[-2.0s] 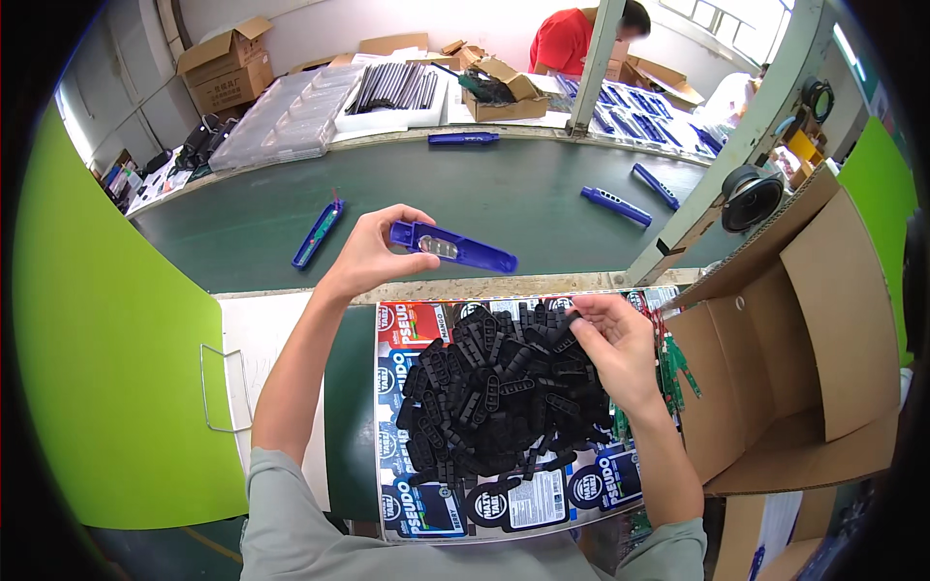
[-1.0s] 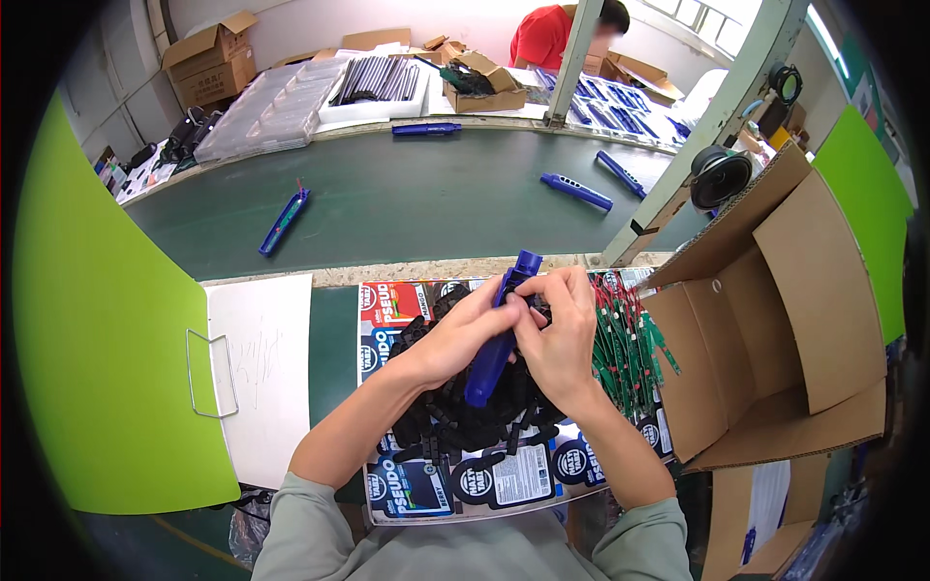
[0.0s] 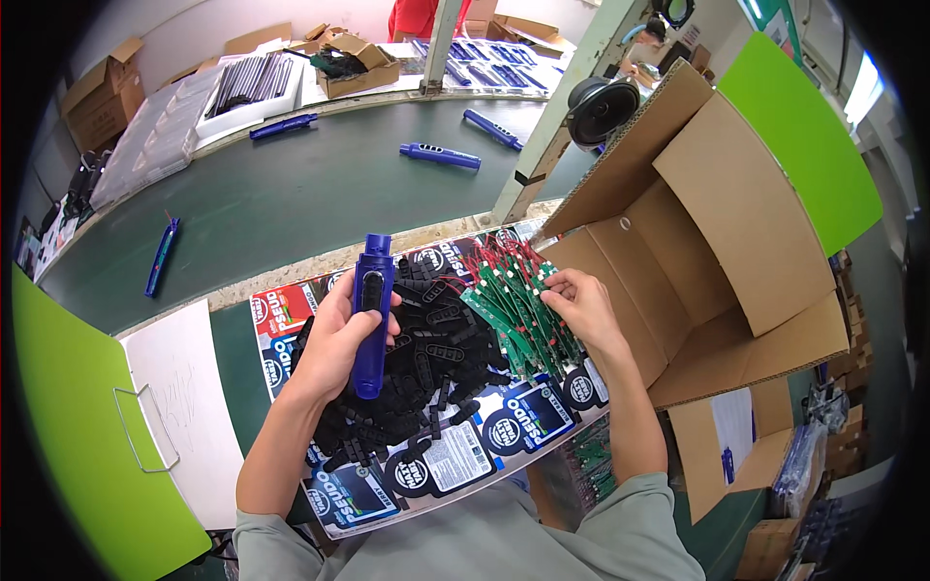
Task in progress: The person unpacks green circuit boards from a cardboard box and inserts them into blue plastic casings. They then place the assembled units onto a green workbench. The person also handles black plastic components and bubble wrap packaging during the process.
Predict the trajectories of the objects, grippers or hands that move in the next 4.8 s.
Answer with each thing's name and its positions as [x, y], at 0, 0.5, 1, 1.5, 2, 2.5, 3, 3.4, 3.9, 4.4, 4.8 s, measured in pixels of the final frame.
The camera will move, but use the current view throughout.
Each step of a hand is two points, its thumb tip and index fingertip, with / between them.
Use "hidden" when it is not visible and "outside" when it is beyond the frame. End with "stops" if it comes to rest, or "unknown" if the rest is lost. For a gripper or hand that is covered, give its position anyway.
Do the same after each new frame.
blue plastic casing: [372, 317] [369, 322] [377, 324] [380, 325] [379, 331] [193, 264] [208, 168] [188, 245] stops
blue plastic casing: [283, 126] [283, 126] [283, 126] [283, 126] [283, 126] [283, 126] [283, 126] [283, 126] [263, 85] [240, 180] [381, 278]
black plastic button strip: [372, 292] [389, 294] [392, 290] [389, 291] hidden hidden hidden hidden hidden hidden hidden
black plastic button strip: hidden hidden hidden hidden hidden hidden hidden hidden hidden [399, 306] [456, 296]
green circuit board with red wires: [546, 288] [574, 271] [374, 338] [375, 340] [385, 319] [305, 232] [256, 230] [231, 229] stops
left hand: [378, 316]/[384, 270] [391, 320]/[400, 268] [376, 291]/[400, 263] [376, 295]/[406, 270] [391, 318]/[413, 280] [303, 237]/[316, 210] [274, 210]/[276, 195] [231, 177]/[231, 157] [228, 168]/[228, 166] [275, 192]/[274, 174] [387, 298]/[381, 245]
right hand: [546, 295]/[549, 284] [593, 258]/[597, 222] [408, 315]/[402, 283] [403, 316]/[399, 293] [399, 306]/[426, 253] [410, 298]/[418, 272] [377, 315]/[366, 299] [383, 332]/[374, 320] [387, 339]/[366, 324] [409, 310]/[409, 297] [467, 294]/[460, 275]

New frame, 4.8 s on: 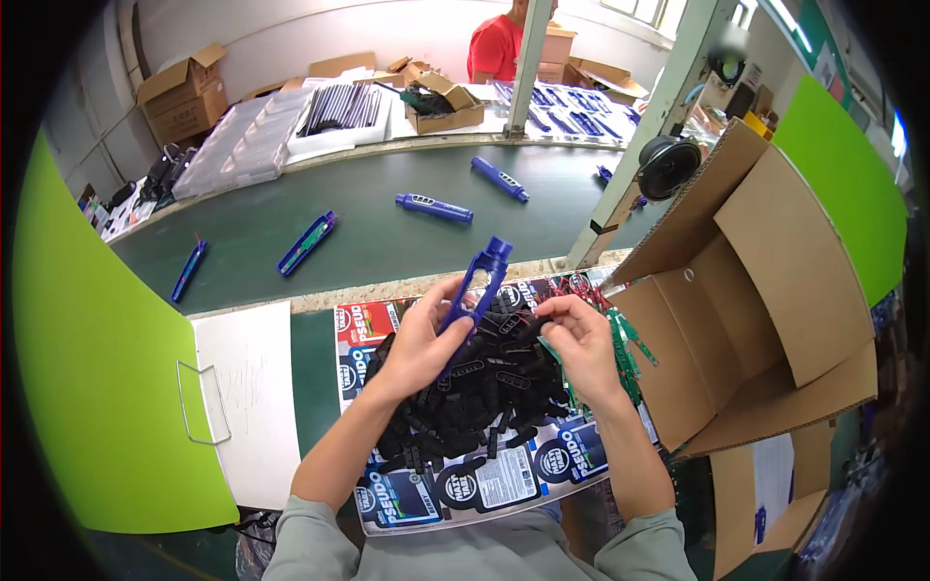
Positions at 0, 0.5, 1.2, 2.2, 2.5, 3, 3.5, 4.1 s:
blue plastic casing: [471, 302] [482, 311] [522, 315] [517, 326] [514, 329] [512, 333] [508, 332] [495, 332]
black plastic button strip: [532, 328] [493, 310] [502, 321] [491, 313] [494, 317] [502, 322] stops
green circuit board with red wires: hidden hidden hidden hidden hidden [627, 340] [654, 344] [522, 349]
left hand: [470, 322]/[469, 275] [491, 329]/[492, 300] [489, 335]/[491, 313] [488, 329]/[489, 321] [491, 332]/[494, 321] [499, 338]/[502, 326] [501, 339]/[507, 326] [492, 321]/[511, 304]
right hand: [542, 328]/[537, 310] [507, 304]/[512, 290] [513, 314]/[520, 305] [611, 350]/[616, 338] [611, 347]/[616, 338] [634, 342]/[633, 324] [663, 319]/[663, 304] [547, 335]/[553, 310]

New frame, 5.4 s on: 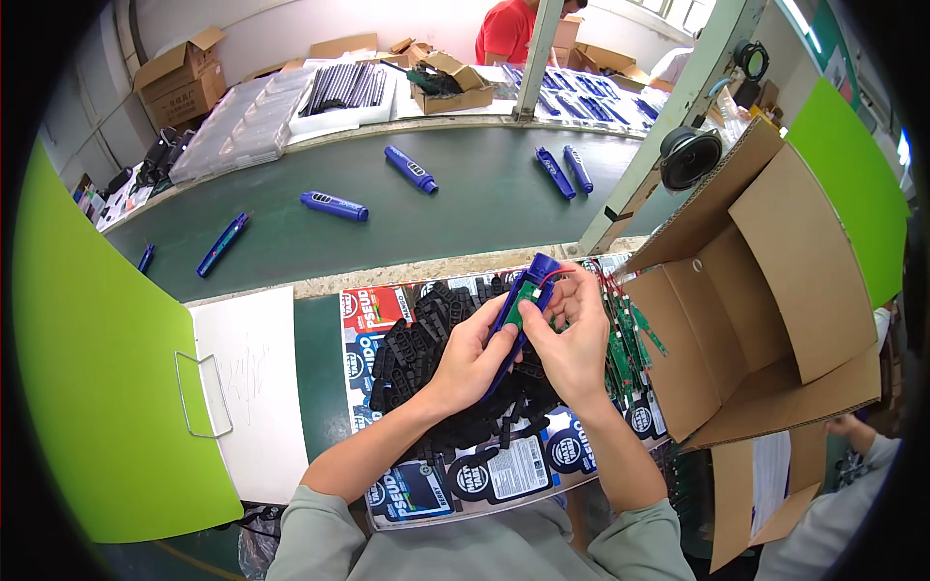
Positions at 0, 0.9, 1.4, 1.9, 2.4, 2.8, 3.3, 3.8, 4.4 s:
blue plastic casing: [514, 322] [439, 222] [393, 232] stops
blue plastic casing: [336, 206] [336, 206] [336, 206] [284, 207] [400, 235] [459, 271] [466, 273] [466, 284] [477, 297]
black plastic button strip: hidden hidden hidden hidden [522, 291] [463, 267] [464, 270] [465, 273] [483, 278]
green circuit board with red wires: [517, 315] [444, 216] [396, 230] stops
green circuit board with red wires: hidden hidden hidden hidden hidden hidden hidden [633, 334] [647, 315]
left hand: [514, 328]/[524, 297] [435, 222]/[434, 209] [307, 195]/[284, 190] [280, 214]/[269, 206] [406, 247]/[401, 212] [456, 292]/[466, 260] [459, 290]/[463, 268] [465, 287]/[467, 266] [475, 288]/[489, 277]
right hand: [523, 305]/[553, 266] [599, 325]/[607, 306] [615, 331]/[619, 318] [537, 350]/[535, 343] [541, 294]/[535, 278] [482, 259]/[480, 246] [484, 270]/[516, 219] [629, 334]/[635, 325] [657, 308]/[663, 282]

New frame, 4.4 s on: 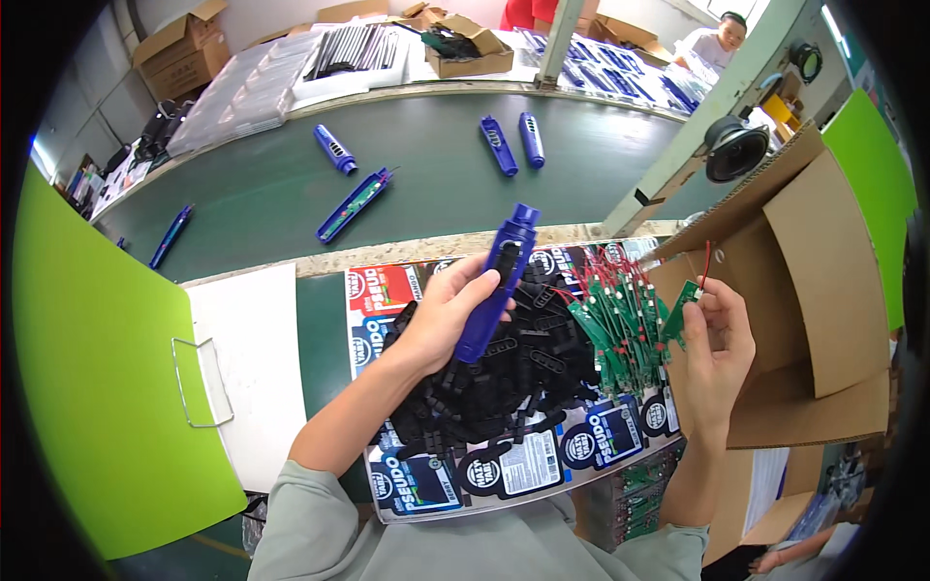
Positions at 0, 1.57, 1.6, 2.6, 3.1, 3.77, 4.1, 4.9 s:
blue plastic casing: [497, 283] [491, 297] [489, 298] [493, 295] [347, 163] [282, 216] stops
blue plastic casing: [336, 148] [336, 148] [336, 148] [336, 148] [336, 148] [269, 159] [259, 157] [251, 210]
blue plastic casing: [498, 145] [498, 145] [498, 145] [498, 145] [498, 145] [498, 145] [498, 145] [317, 323]
green circuit board with red wires: [677, 314] [486, 308] [485, 309] [491, 280] [342, 157] [283, 213] stops
left hand: [495, 273]/[510, 260] [495, 272]/[522, 256] [496, 271]/[522, 256] [502, 292]/[511, 258] [375, 180]/[374, 173] [278, 153]/[262, 152] [269, 167]/[256, 159] [295, 233]/[291, 164]
right hand: [689, 310]/[698, 282] [529, 286]/[536, 263] [528, 285]/[535, 264] [514, 264]/[553, 228] [561, 285]/[573, 252] [575, 283]/[579, 266] [426, 194]/[435, 178] [339, 397]/[339, 392]

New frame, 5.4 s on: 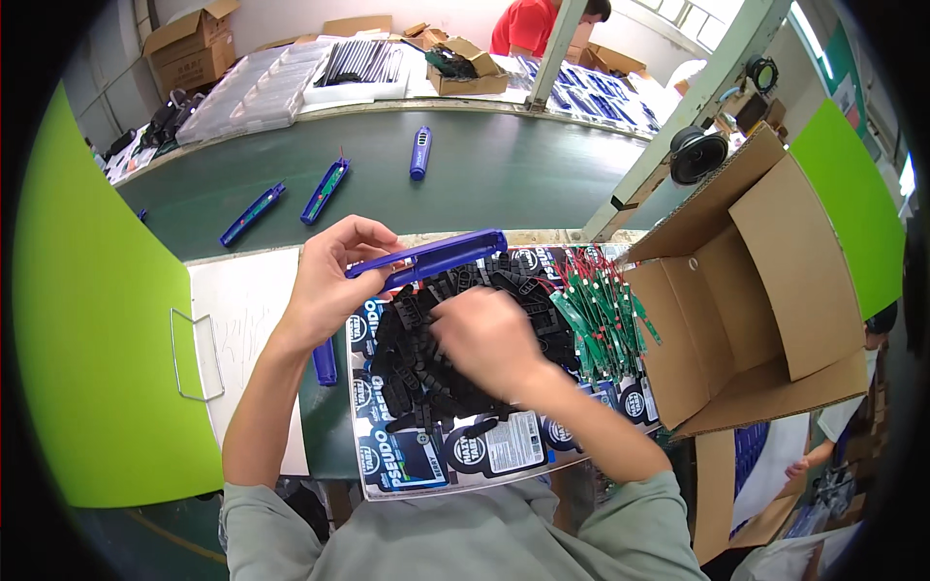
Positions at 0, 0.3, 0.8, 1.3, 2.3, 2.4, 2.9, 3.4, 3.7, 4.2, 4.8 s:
blue plastic casing: [427, 259] [482, 286] [407, 286] [442, 273] [529, 263] [548, 257] [583, 257] [478, 264] [451, 258] [468, 255] [470, 258]
black plastic button strip: hidden hidden [522, 260] [464, 278] hidden hidden [465, 261] [479, 261] [474, 253] [488, 256] [488, 255]
green circuit board with red wires: hidden hidden hidden hidden hidden hidden [636, 308] [672, 288] [662, 298] [495, 279] [479, 284]
left hand: [396, 269]/[397, 244] [399, 270]/[411, 244] [445, 250]/[448, 247] [453, 246]/[479, 248] [495, 291]/[510, 249] [487, 293]/[506, 251] [466, 273]/[473, 245] [479, 265]/[490, 253] [475, 255]/[486, 245] [475, 243]/[495, 229] [475, 243]/[495, 230]
right hand: [442, 327]/[446, 317] [487, 282]/[492, 278] [527, 253]/[529, 241] [478, 267]/[480, 257] [509, 273]/[525, 263] [504, 275]/[521, 265] [642, 300]/[639, 293] [678, 293]/[678, 278] [667, 295]/[670, 269] [526, 262]/[532, 233] [505, 267]/[508, 244]

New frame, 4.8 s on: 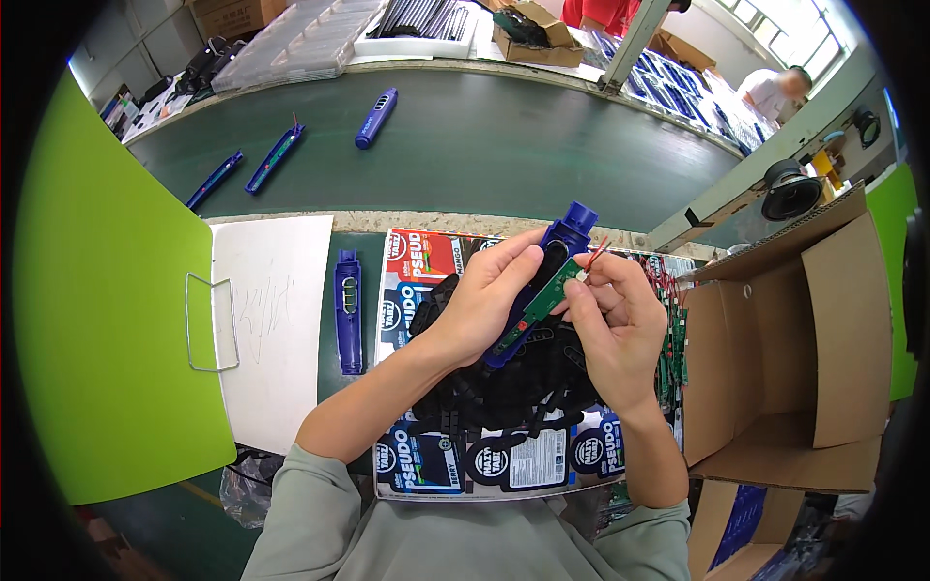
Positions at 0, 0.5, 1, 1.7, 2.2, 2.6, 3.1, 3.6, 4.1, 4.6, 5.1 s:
blue plastic casing: [539, 286] [549, 297] [538, 276] [453, 123] [408, 131] stops
blue plastic casing: [376, 118] [376, 118] [376, 118] [376, 118] [348, 81] [409, 31] [624, 276] [624, 281] [627, 277] [618, 271] [611, 280]
black plastic button strip: hidden hidden hidden hidden hidden [582, 274] [604, 272] [602, 279] [586, 260] [586, 257] [609, 259]
green circuit board with red wires: [539, 306] [551, 289] [548, 254] [460, 113] [410, 130] stops
green circuit board with red wires: hidden hidden hidden hidden hidden hidden hidden hidden hidden [657, 332] [638, 316]
left hand: [538, 249]/[561, 233] [548, 280]/[570, 250] [541, 264]/[552, 226] [432, 135]/[433, 127] [335, 137]/[324, 125] [367, 135]/[369, 110] [570, 294]/[575, 267] [581, 290]/[575, 284] [570, 273]/[570, 265] [573, 275]/[574, 271] [581, 266]/[597, 263]
right hand: [571, 285]/[578, 258] [561, 276]/[599, 237] [548, 272]/[578, 229] [572, 299]/[569, 282] [572, 295]/[570, 282] [589, 284]/[594, 269] [623, 267]/[632, 259] [615, 280]/[640, 274] [679, 303]/[685, 293] [665, 326]/[667, 314] [667, 308]/[678, 282]

